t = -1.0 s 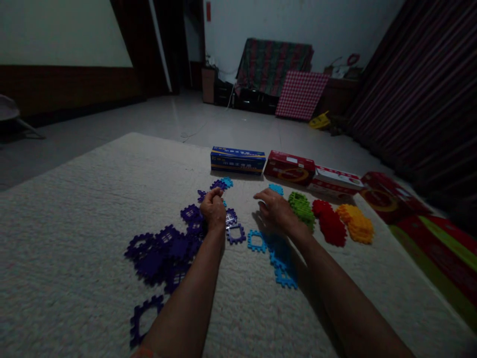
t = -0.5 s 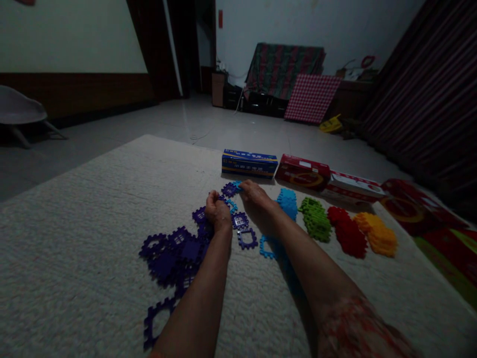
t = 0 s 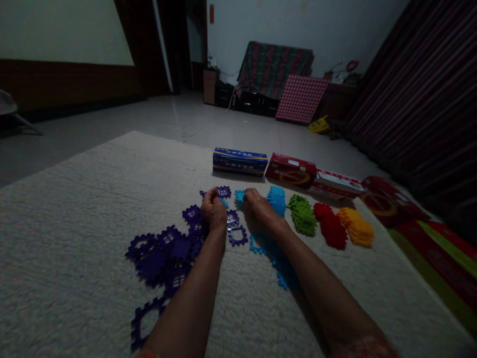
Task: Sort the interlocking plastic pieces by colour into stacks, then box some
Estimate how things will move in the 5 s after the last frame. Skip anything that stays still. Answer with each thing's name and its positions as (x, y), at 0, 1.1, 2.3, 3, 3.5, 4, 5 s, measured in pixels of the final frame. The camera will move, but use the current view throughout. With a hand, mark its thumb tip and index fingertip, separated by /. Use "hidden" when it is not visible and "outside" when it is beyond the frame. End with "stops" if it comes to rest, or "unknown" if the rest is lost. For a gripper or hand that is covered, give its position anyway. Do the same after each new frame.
light blue plastic piece: (225, 204) hidden (225, 203) (244, 199) (262, 214) (266, 213) (279, 216)
light blue square frame piece: (257, 244) (257, 244) (257, 244) (240, 249) stops
light blue square frame piece: (278, 247) (278, 247) (278, 247) (253, 245) (261, 243) stops
left hand: (217, 198)/(216, 188) (223, 198)/(227, 191) (224, 208)/(225, 206) (244, 200)/(243, 207) (259, 206)/(259, 212) (269, 205)/(266, 211) (246, 205)/(252, 203)

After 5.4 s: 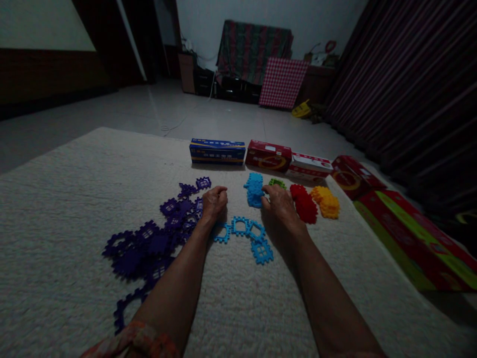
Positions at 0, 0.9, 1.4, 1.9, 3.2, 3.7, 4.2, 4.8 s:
light blue square frame piece: (222, 233) (222, 233) (222, 233) (222, 233) (222, 233) (220, 231) (222, 223) (255, 203)
light blue square frame piece: (240, 226) (238, 216) (237, 215) (238, 212) (252, 201) (255, 201) (255, 201) hidden
left hand: (224, 192)/(229, 189) (218, 188)/(221, 185) (219, 188)/(220, 184) (219, 188)/(220, 184) (217, 187)/(218, 183) stops
right hand: (264, 197)/(259, 191) (244, 214)/(242, 212) (239, 220)/(236, 213) (241, 219)/(235, 206) (251, 207)/(244, 196) (226, 241)/(222, 232) (233, 226)/(228, 227) (263, 201)/(259, 206)

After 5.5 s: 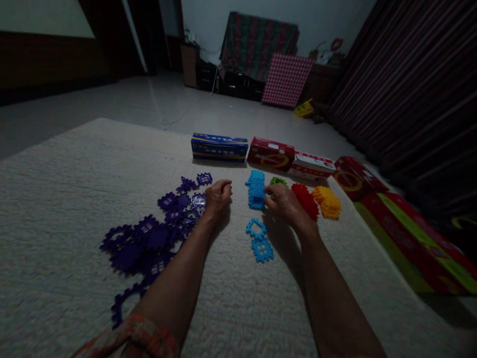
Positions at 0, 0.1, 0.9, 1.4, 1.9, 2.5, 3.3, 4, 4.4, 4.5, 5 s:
light blue pentagon frame piece: (256, 229) (256, 229) (251, 227) (261, 223) (260, 225) (257, 203) stops
left hand: (228, 187)/(232, 183) (233, 191)/(238, 187) (237, 205)/(243, 202) (235, 200)/(239, 197) (234, 196)/(238, 192) stops
right hand: (267, 197)/(262, 193) (265, 200)/(260, 199) (253, 233)/(251, 219) (268, 224)/(265, 214) (267, 223)/(267, 222) (264, 200)/(263, 198) (263, 202)/(262, 199) (265, 202)/(263, 200) (266, 223)/(262, 221) (266, 232)/(264, 228) (262, 243)/(263, 241)

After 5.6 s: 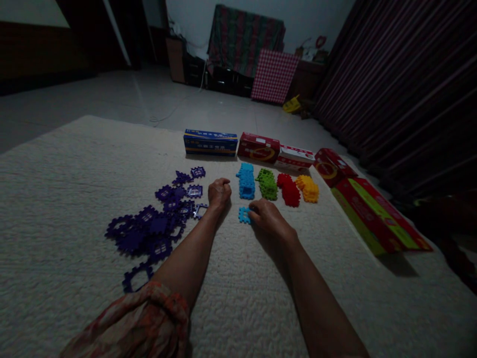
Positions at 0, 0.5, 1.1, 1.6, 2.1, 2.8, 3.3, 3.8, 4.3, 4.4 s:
light blue window piece: (246, 215) (246, 217) (246, 217) (248, 217) (248, 220) (248, 192) stops
right hand: (251, 212)/(249, 211) (252, 213)/(249, 214) (255, 221)/(240, 211) (251, 224)/(244, 214) (252, 228)/(240, 210) (247, 199)/(247, 180) (247, 198)/(254, 185) (245, 192)/(254, 183) (244, 193)/(253, 184) (246, 197)/(253, 188)

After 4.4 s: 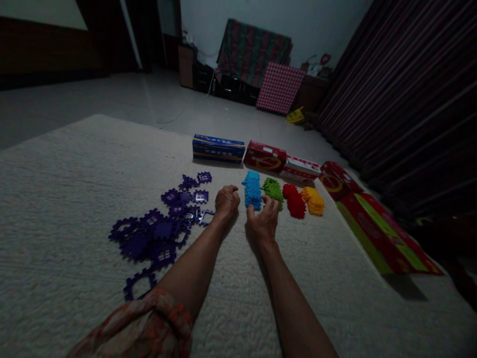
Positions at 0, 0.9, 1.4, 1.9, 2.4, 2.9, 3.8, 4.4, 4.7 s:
pile of purple plastic pieces: (151, 234) (151, 234) (163, 234) (160, 228) (183, 213) (188, 207) (194, 207) (202, 206) (202, 207)
left hand: (232, 193)/(237, 189) (192, 184)/(199, 177) unknown
right hand: (252, 206)/(259, 197) (214, 229)/(212, 216) (173, 255)/(176, 234) (132, 292)/(147, 248) (174, 249)/(174, 222) (194, 229)/(191, 212) (198, 228)/(202, 206) (216, 214)/(217, 199) (220, 214)/(221, 200)

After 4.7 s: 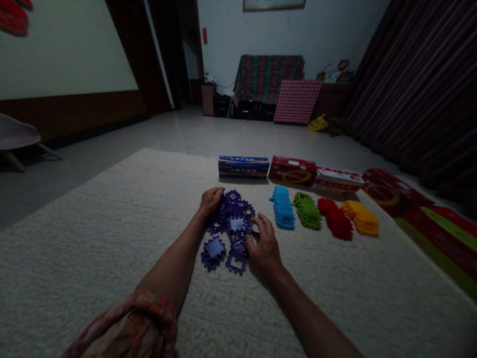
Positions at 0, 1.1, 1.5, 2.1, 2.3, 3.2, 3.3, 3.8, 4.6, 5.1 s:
purple window piece: (233, 196) (233, 196) (233, 196) (233, 196) (233, 196) (237, 191) (240, 192) (242, 192) (258, 193) (257, 193)
right hand: (251, 235)/(250, 220) (251, 238)/(248, 227) (255, 235)/(250, 224) (255, 235)/(249, 227) (255, 235)/(248, 229) (239, 188)/(235, 190) (242, 187)/(237, 189) (245, 197)/(240, 188) (260, 196)/(254, 184) (252, 217)/(244, 213)

